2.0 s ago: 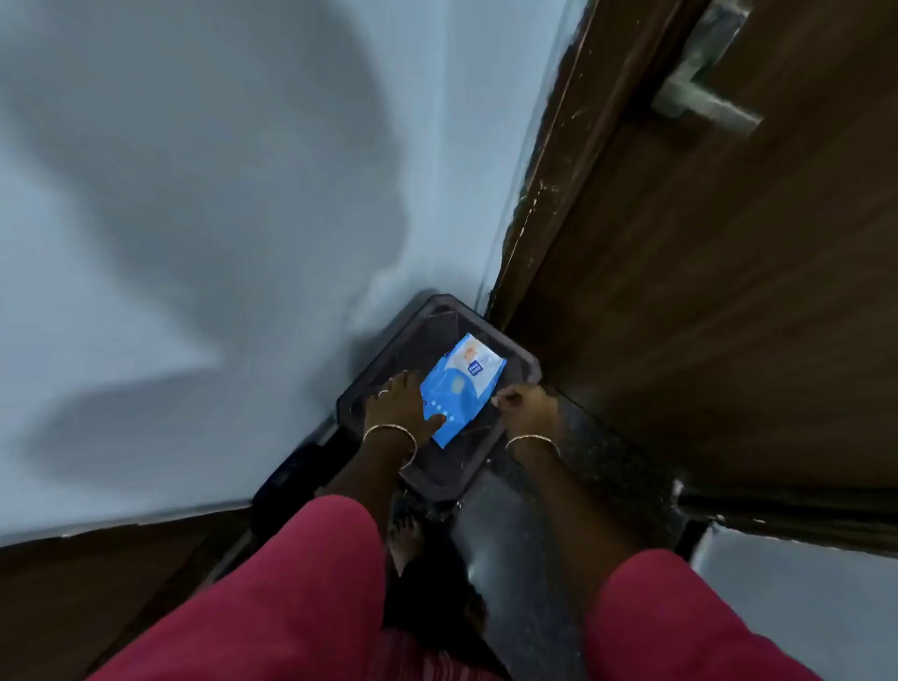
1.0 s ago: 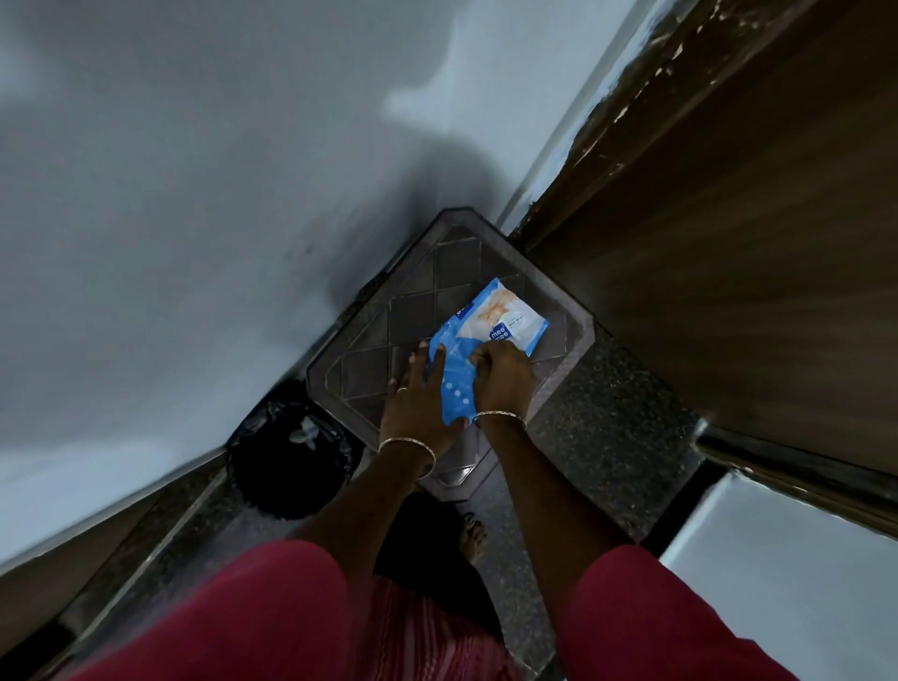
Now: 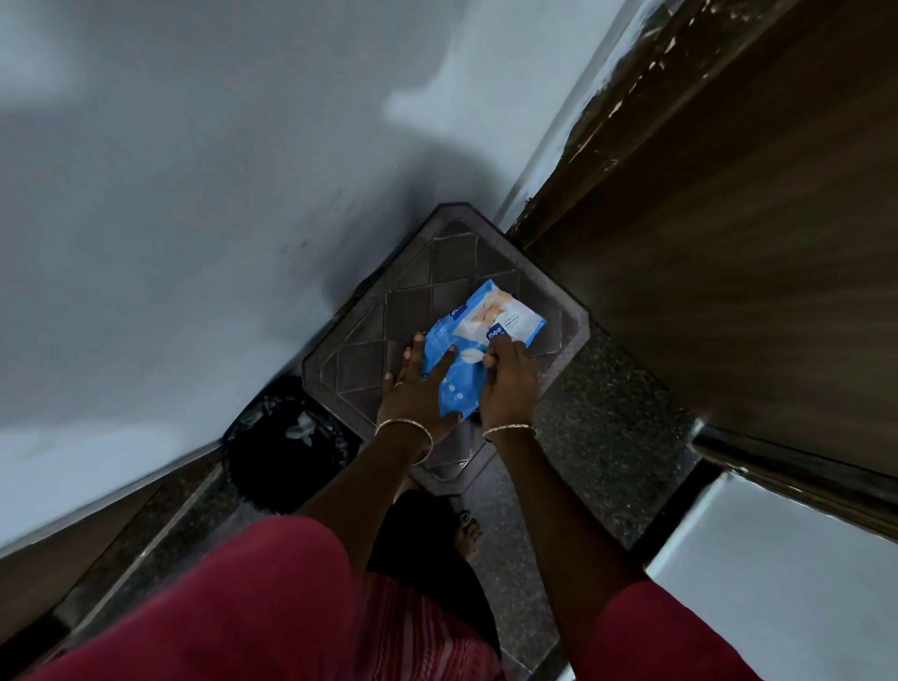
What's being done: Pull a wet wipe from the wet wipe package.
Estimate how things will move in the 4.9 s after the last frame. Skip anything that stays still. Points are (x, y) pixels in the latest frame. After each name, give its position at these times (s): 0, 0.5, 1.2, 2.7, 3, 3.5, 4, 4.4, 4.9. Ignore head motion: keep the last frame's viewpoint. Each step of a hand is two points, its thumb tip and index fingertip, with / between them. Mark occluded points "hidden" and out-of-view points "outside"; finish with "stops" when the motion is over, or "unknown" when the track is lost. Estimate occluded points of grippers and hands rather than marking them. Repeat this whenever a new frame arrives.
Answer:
blue wet wipe package: (476, 345) (474, 347) (469, 346) (469, 348) (469, 348) (469, 348) (467, 352) (461, 358) (468, 354)
white wet wipe: hidden hidden (475, 349) (462, 353) (462, 355) (454, 358) (458, 350) (470, 365) (479, 361)
left hand: (461, 415)/(452, 343) (458, 418)/(450, 344) (456, 421)/(449, 346) (448, 355)/(449, 351) (441, 353)/(448, 357) (435, 353)/(437, 354) (419, 343)/(425, 346) (445, 342)/(451, 344) (429, 365)/(445, 342)
right hand: (491, 362)/(489, 350) (475, 351)/(482, 325) (490, 347)/(488, 338) (470, 360)/(474, 355) (484, 359)/(482, 359) (452, 364)/(474, 372) (493, 366)/(495, 375) (461, 383)/(495, 339) (477, 360)/(487, 353)

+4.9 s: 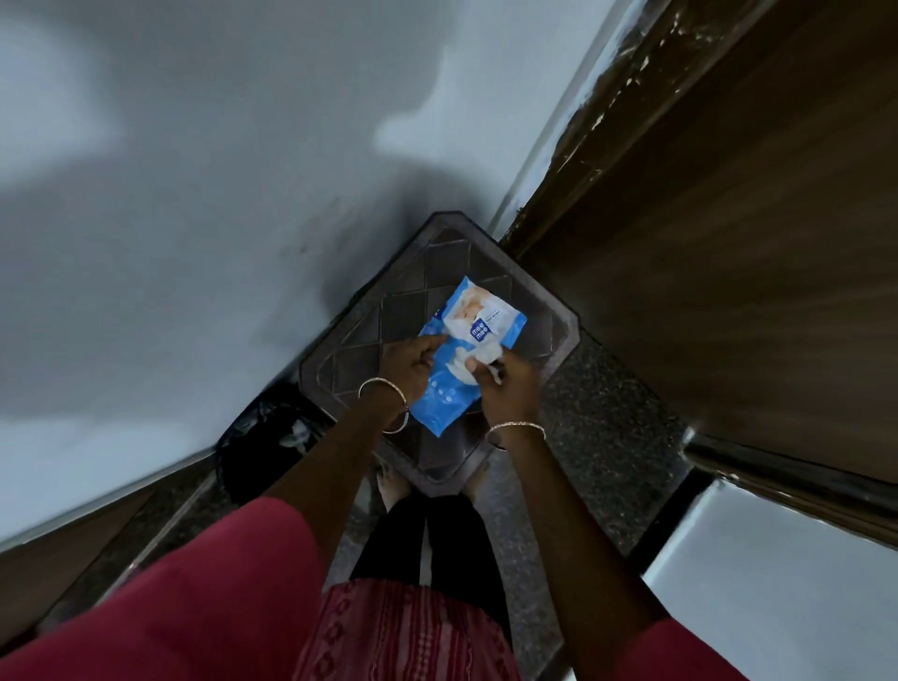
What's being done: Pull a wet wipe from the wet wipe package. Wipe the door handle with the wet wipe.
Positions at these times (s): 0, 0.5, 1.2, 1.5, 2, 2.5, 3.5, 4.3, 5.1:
blue wet wipe package: (462, 355) (453, 356) (452, 362) (452, 364) (470, 380) stops
white wet wipe: (473, 362) (487, 339) (480, 320) (473, 331) (470, 328) (475, 334) (489, 346) (657, 304) outside
left hand: (423, 366)/(439, 345) (458, 383)/(447, 343) (478, 374)/(454, 334) (468, 353)/(451, 339) (444, 351)/(433, 349) (429, 329)/(437, 339) (433, 333)/(418, 353) (593, 305)/(608, 289) outside
right hand: (470, 361)/(481, 355) (488, 339)/(493, 329) (484, 315)/(488, 306) (465, 323)/(474, 318) (520, 314)/(513, 314) (524, 318)/(517, 318) (579, 320)/(570, 319) (731, 299)/(766, 268) outside

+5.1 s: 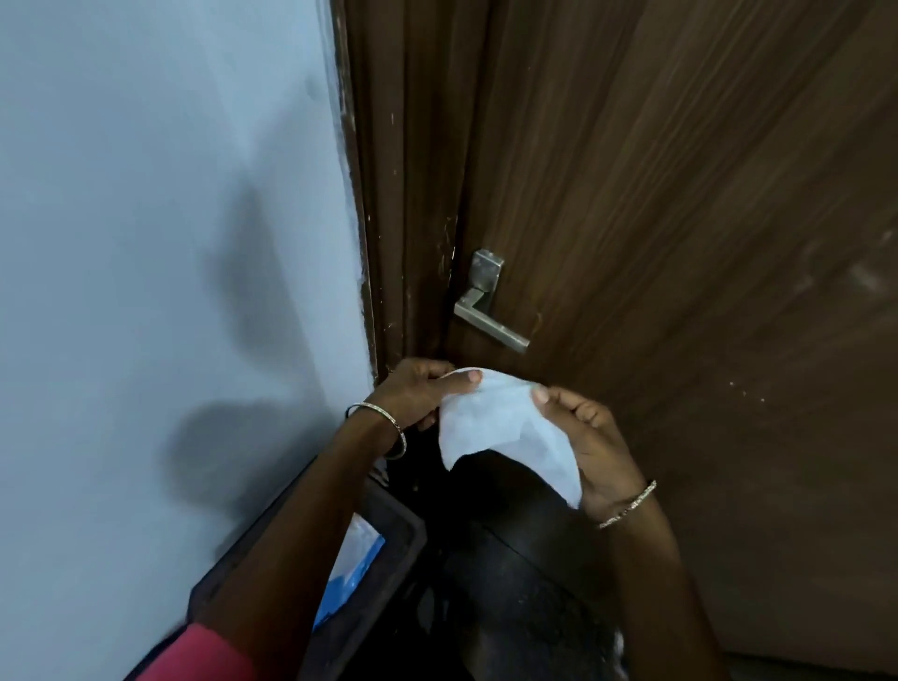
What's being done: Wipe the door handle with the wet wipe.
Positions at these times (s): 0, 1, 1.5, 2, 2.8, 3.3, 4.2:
white wet wipe: (505, 424) (459, 306) (486, 320) (493, 321) (518, 346) (505, 329) (483, 301)
left hand: (478, 371)/(470, 393) (450, 355)/(464, 353) (465, 336)/(477, 336) (443, 339)/(451, 334) (504, 356)/(496, 300) (457, 303)/(468, 282) (473, 288)/(461, 293)
right hand: (538, 393)/(517, 401) (465, 346)/(458, 320) (492, 356)/(486, 329) (518, 362)/(495, 330) (514, 343)/(508, 334) (547, 338)/(535, 331) (519, 350)/(513, 343)

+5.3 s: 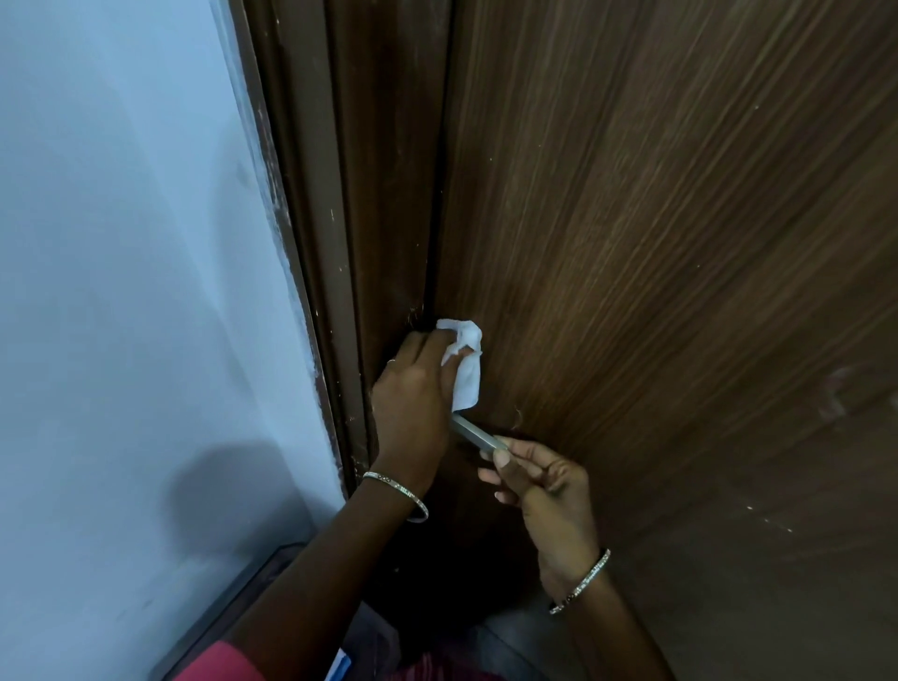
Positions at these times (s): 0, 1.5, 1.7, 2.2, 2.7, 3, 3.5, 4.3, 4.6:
white wet wipe: (463, 359) (456, 369) (464, 387) (448, 386) (446, 386) (436, 384) (437, 386) (413, 417) (434, 413)
left hand: (462, 349)/(448, 336) (454, 359)/(444, 351) (455, 387)/(454, 368) (430, 369)/(432, 388) (432, 381)/(436, 392) (434, 384)/(456, 413) (438, 383)/(461, 406) (414, 412)/(436, 427) (412, 404)/(413, 388)

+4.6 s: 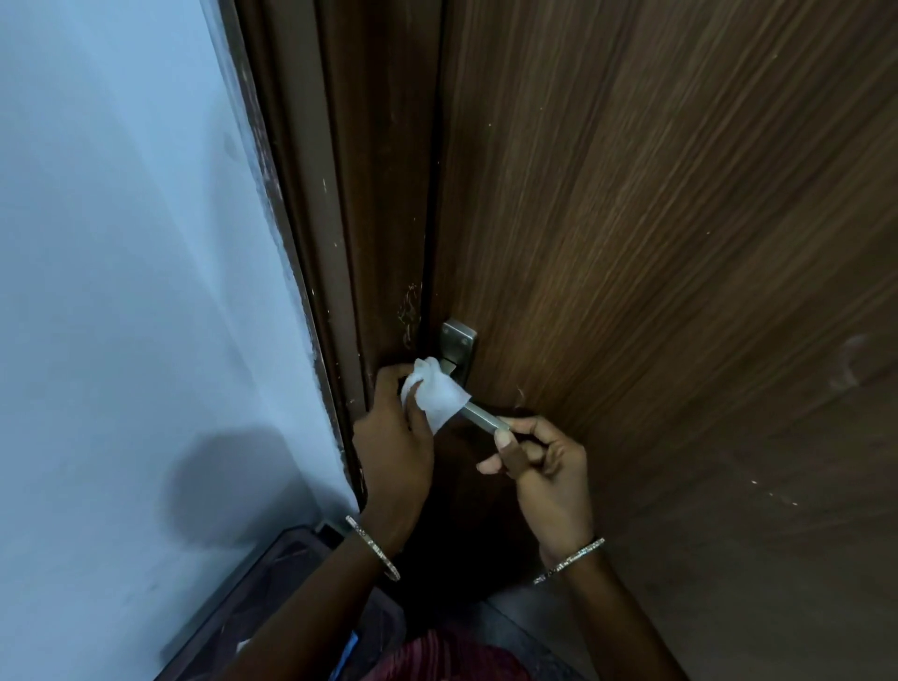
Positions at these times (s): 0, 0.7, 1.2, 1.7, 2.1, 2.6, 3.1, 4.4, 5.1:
white wet wipe: (435, 393) (431, 377) (440, 402) (468, 434) (488, 451) (506, 421) (451, 419) (430, 409) (461, 346)
left hand: (412, 384)/(413, 368) (418, 388)/(427, 394) (447, 403)/(465, 394) (501, 449)/(510, 423) (462, 451)/(473, 459) (405, 419)/(436, 364) (390, 422)/(434, 364) (396, 404)/(427, 364) (397, 416)/(429, 367)
right hand: (499, 429)/(494, 423) (498, 428)/(496, 424) (500, 433)/(497, 419) (513, 414)/(471, 419) (505, 420)/(467, 417) (517, 450)/(506, 409) (469, 432)/(455, 383) (454, 388)/(444, 396) (479, 346)/(475, 331)

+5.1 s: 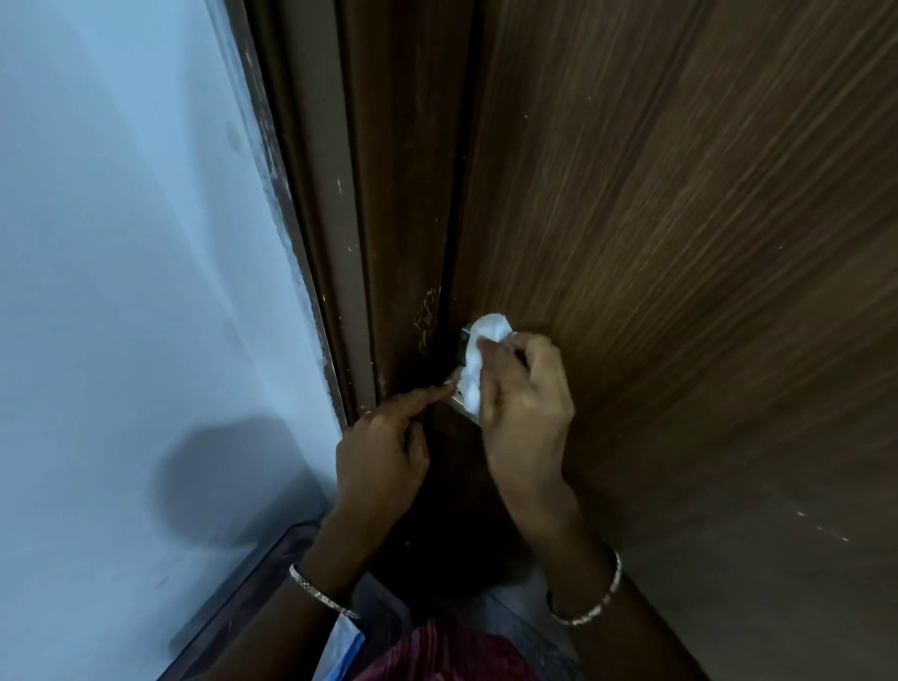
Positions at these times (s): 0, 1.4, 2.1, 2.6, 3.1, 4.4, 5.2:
white wet wipe: (481, 355) (428, 367) (445, 396) (460, 366) (479, 407) (469, 394) (469, 389)
left hand: (411, 427)/(446, 376) (390, 439)/(428, 404) (425, 410)/(429, 383) (450, 374)/(462, 370) (454, 403)/(458, 392) (447, 398)/(446, 381) (443, 399)/(442, 379)
right hand: (501, 356)/(497, 340) (429, 365)/(427, 351) (456, 414)/(450, 392) (514, 437)/(501, 412) (513, 442)/(505, 415) stops

